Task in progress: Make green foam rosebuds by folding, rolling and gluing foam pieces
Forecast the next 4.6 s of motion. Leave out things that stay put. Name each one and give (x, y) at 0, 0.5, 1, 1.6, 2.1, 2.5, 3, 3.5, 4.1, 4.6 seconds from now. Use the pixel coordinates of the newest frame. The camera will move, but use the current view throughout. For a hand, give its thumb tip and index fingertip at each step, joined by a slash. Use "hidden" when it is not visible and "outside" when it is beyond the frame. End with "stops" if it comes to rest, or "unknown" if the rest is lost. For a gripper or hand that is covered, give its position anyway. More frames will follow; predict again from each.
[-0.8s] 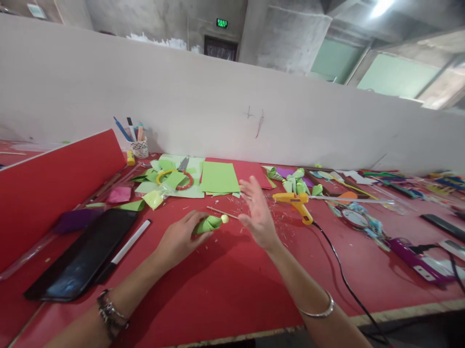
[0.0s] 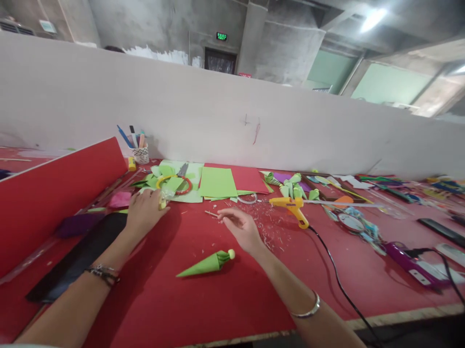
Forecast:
clear bag of yellow clay: (161, 201) (203, 224) (204, 226) (207, 233) (207, 235) (210, 222) (208, 226) (208, 222) (206, 229) (208, 229)
left hand: (168, 206)/(162, 193) (208, 236)/(208, 215) (208, 236)/(213, 216) (212, 244)/(219, 223) (211, 244)/(219, 219) (206, 220)/(210, 214) (206, 221)/(200, 228) (206, 222)/(204, 224) (206, 222)/(207, 237) (209, 223)/(213, 232)
right hand: (224, 219)/(218, 214) (218, 224)/(210, 222) (215, 229)/(208, 227) (209, 240)/(204, 241) (207, 236)/(198, 239) (217, 227)/(213, 223) (213, 231)/(210, 232) (216, 226)/(211, 220) (211, 231)/(207, 224) (212, 229)/(209, 225)

